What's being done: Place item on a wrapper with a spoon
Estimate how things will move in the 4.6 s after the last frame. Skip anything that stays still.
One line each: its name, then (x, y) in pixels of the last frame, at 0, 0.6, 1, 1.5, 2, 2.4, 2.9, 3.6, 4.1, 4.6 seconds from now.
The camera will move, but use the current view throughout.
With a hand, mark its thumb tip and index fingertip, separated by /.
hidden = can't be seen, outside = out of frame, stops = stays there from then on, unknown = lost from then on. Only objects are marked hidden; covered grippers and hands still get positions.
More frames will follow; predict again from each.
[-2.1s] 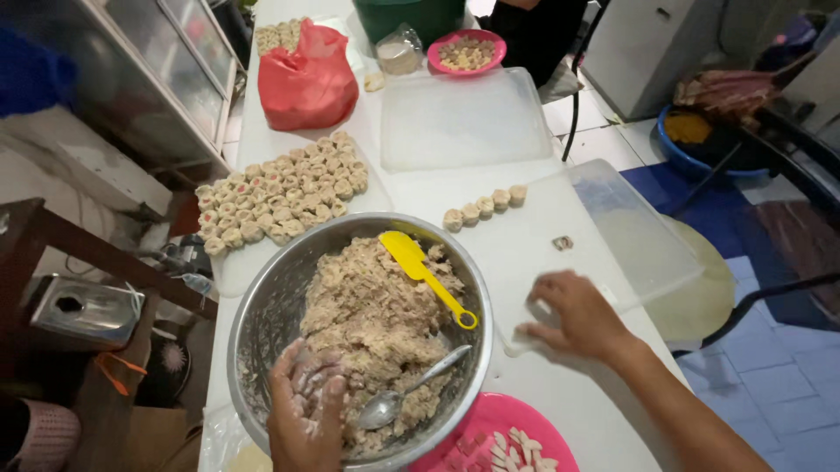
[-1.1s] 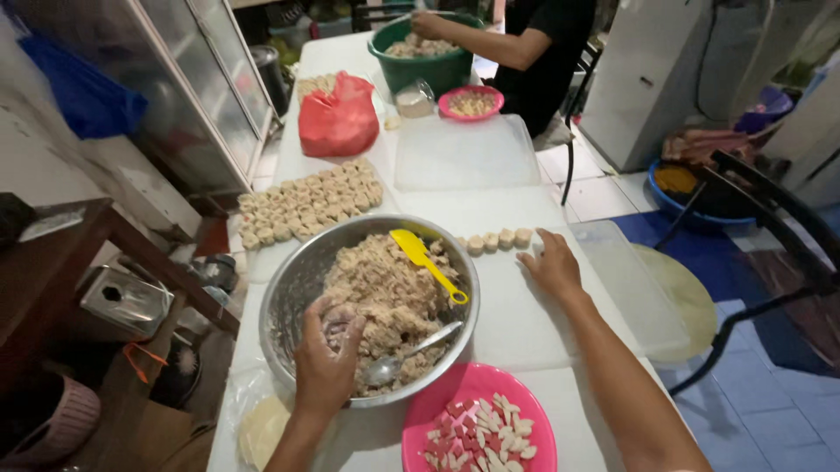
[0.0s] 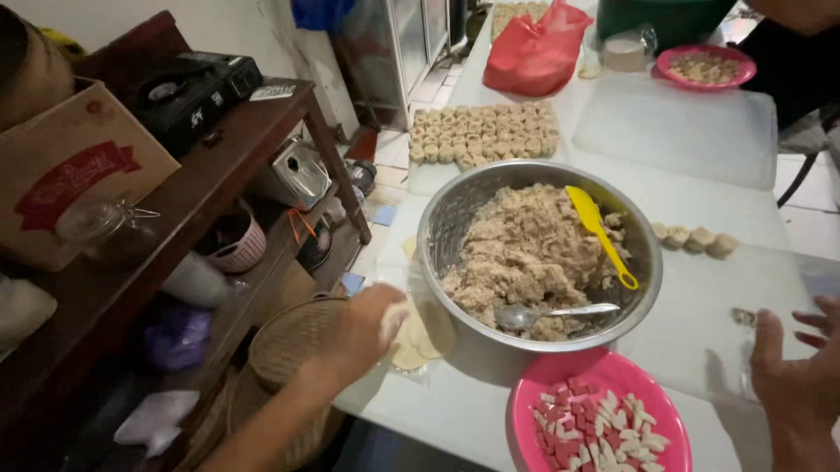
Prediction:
metal spoon: (545, 315) (545, 315) (545, 315) (545, 315) (526, 315) (512, 315) (521, 323) (457, 249) (465, 295) (525, 309)
round dumpling wrapper: hidden (431, 341) (415, 329) (426, 311) (409, 300) (424, 296) (466, 219) (436, 208) (438, 208) (443, 211)
round dumpling wrapper: hidden hidden hidden (415, 345) (463, 372) stops
left hand: (404, 311)/(404, 293) (421, 329)/(420, 329) (403, 317)/(398, 324) (408, 294)/(407, 298) (378, 287)/(387, 282) (434, 272)/(423, 285) (454, 206)/(454, 201) (438, 211)/(429, 199) (423, 207)/(424, 195) (422, 201)/(427, 192)
right hand: (758, 315)/(810, 296) (743, 322)/(796, 293) (734, 321)/(773, 292) (486, 331)/(481, 301) (482, 297)/(485, 287) (533, 328)/(538, 331) (567, 321)/(567, 320) (480, 264)/(487, 267) (497, 300)/(483, 312) (551, 307)/(552, 320)

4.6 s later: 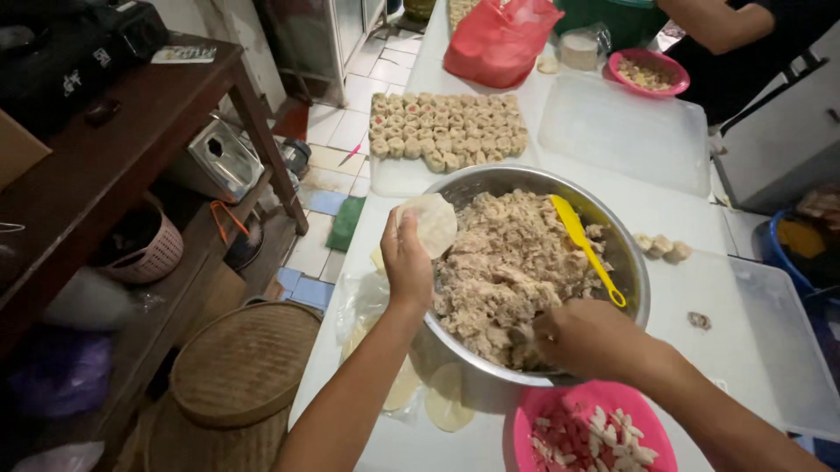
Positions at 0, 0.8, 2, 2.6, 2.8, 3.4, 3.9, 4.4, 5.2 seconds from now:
metal spoon: (528, 337) (550, 282) (579, 267) (561, 310) (566, 280) (554, 278) (542, 285) (557, 303) (573, 308)
round dumpling wrapper: (428, 224) (504, 277) (547, 332) (517, 318) (509, 297) (516, 317) (526, 318) (506, 314) (505, 304)
left hand: (406, 215)/(407, 200) (485, 252)/(500, 251) (589, 374)/(549, 312) (525, 334)/(530, 302) (547, 329)/(518, 285) (552, 340)/(532, 304) (537, 334)/(536, 308) (522, 318)/(518, 296) (535, 341)/(511, 282)
right hand: (550, 330)/(549, 344) (602, 310)/(586, 300) (556, 301)/(565, 313) (589, 335)/(593, 327) (575, 316)/(572, 312) (547, 314)/(550, 320) (546, 320)/(537, 327) (583, 323)/(585, 315) (601, 323)/(605, 321)

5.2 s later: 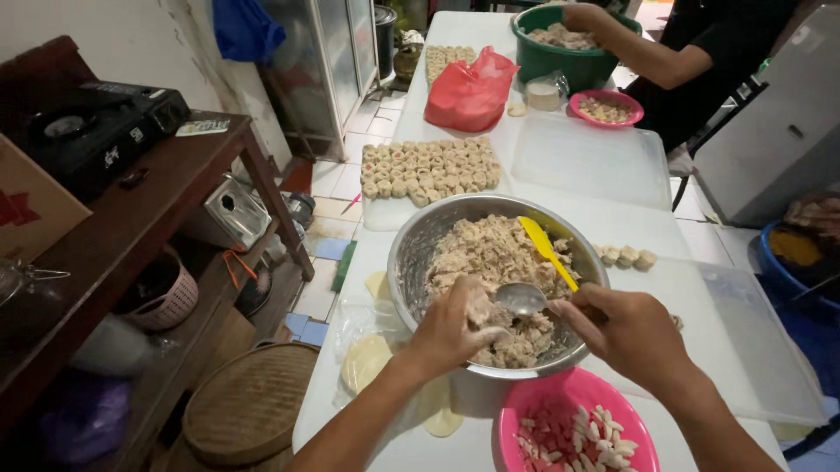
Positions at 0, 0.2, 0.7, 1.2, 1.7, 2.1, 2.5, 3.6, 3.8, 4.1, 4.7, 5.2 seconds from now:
metal spoon: (532, 302) (515, 318) (521, 319) (527, 303) (496, 320) (497, 328) (490, 335) (510, 338) stops
round dumpling wrapper: (478, 307) (478, 319) (475, 315) (474, 311) (468, 321) (470, 328) (462, 304) (680, 266) (665, 258) stops
left hand: (506, 337)/(482, 287) (489, 321)/(501, 299) (487, 322)/(485, 298) (495, 330)/(476, 298) (486, 308)/(479, 305) (484, 326)/(486, 306) (471, 282)/(472, 306) (493, 289)/(458, 253) (484, 292)/(447, 258) (482, 296)/(447, 260) (495, 299)/(471, 264) (502, 301)/(480, 271)
right hand: (557, 312)/(563, 313) (543, 333)/(549, 335) (555, 326)/(559, 324) (555, 312)/(560, 310) (524, 325)/(540, 328) (528, 327)/(540, 337) (517, 320)/(526, 340) (671, 271)/(680, 253) (658, 267)/(664, 248) (657, 267)/(663, 250) (655, 291)/(693, 253) (679, 329)/(726, 297)

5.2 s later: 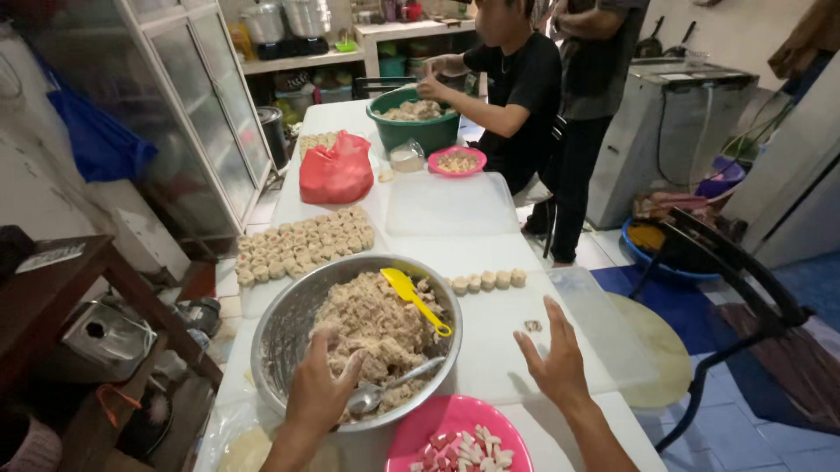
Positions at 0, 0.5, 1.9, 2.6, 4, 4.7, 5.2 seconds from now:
metal spoon: (386, 389) (386, 389) (386, 389) (386, 389) (355, 369) (355, 402) (349, 384)
round dumpling wrapper: outside outside outside outside (276, 348) (266, 350) (263, 351)
left hand: (362, 355)/(339, 333) (361, 357)/(340, 341) (240, 401)/(230, 390) outside/(322, 471) (256, 351)/(266, 336) (243, 349)/(256, 333) (240, 349)/(256, 333)
right hand: (520, 334)/(545, 297) (531, 332)/(557, 302) (534, 339)/(556, 311) (534, 340)/(555, 313) (398, 376)/(393, 377) (388, 398)/(380, 414) (377, 376)/(379, 376)

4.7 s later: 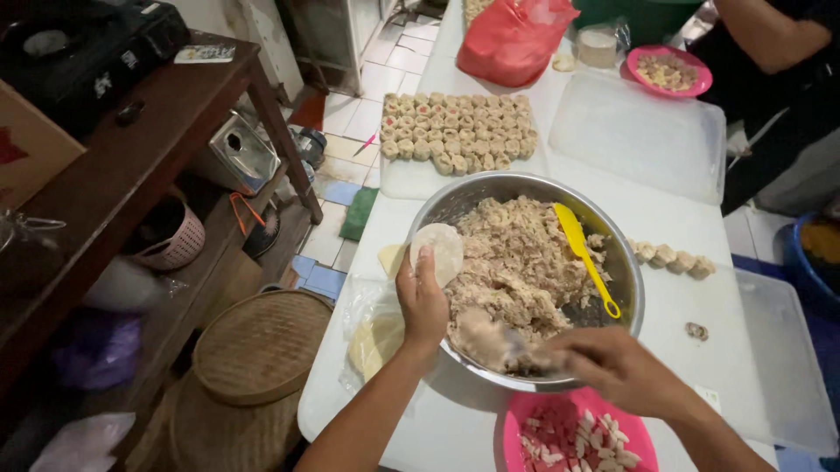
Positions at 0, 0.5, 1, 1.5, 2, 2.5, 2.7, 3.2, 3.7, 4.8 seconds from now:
metal spoon: (517, 346) (507, 320) (512, 330) (568, 342) (542, 322) (509, 353) (538, 347) (542, 314) (562, 270) (533, 353)
round dumpling wrapper: (437, 253) (435, 256) (433, 252) (448, 262) (499, 306) (449, 264) (443, 261) (494, 313) (504, 298) (466, 278)
left hand: (422, 249)/(430, 231) (423, 250)/(432, 232) (420, 249)/(431, 232) (430, 252)/(428, 239) (524, 290)/(480, 286) (462, 252)/(429, 236) (458, 246)/(462, 254) (494, 269)/(497, 285) (476, 251)/(518, 267) (492, 274)/(476, 272)
right hand: (559, 362)/(538, 367) (544, 328)/(541, 324) (542, 344)/(524, 336) (598, 342)/(600, 371) (585, 320)/(588, 318) (532, 353)/(550, 371) (574, 357)/(566, 367) (577, 316)/(577, 309) (587, 302)/(582, 310) (572, 357)/(567, 360)

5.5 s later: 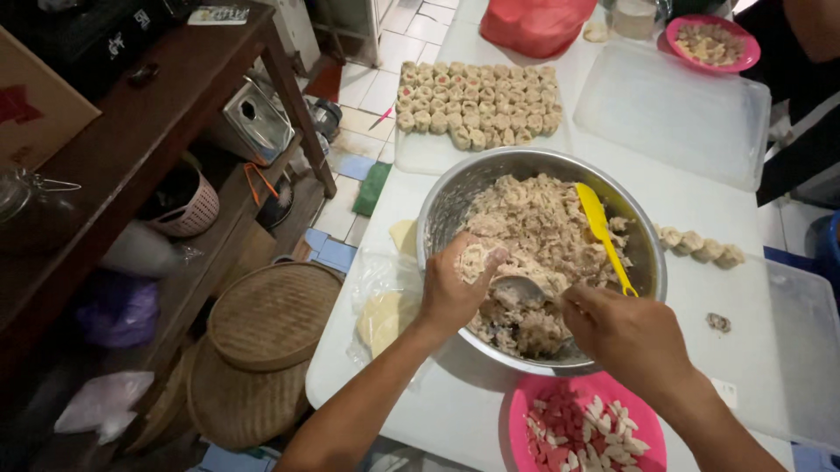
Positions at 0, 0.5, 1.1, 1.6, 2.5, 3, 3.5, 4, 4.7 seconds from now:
metal spoon: (528, 291) (548, 286) (567, 325) (569, 317) (574, 326) (666, 312) (585, 308) (559, 239) (471, 206)
round dumpling wrapper: (478, 261) (466, 255) (470, 251) (524, 314) (529, 314) (514, 306) (523, 312) (458, 223) (397, 210)
left hand: (502, 254)/(486, 259) (488, 245)/(479, 234) (500, 253)/(472, 234) (557, 350)/(553, 316) (530, 318)/(545, 294) (524, 318)/(524, 284) (531, 320)/(539, 301) (498, 230)/(481, 222) (422, 186)/(413, 199)
right hand: (564, 307)/(571, 311) (588, 300)/(598, 310) (605, 341)/(598, 352) (608, 331)/(602, 329) (609, 345)/(626, 350) (708, 318)/(704, 341) (613, 332)/(629, 329) (602, 269)/(611, 278) (504, 226)/(525, 233)

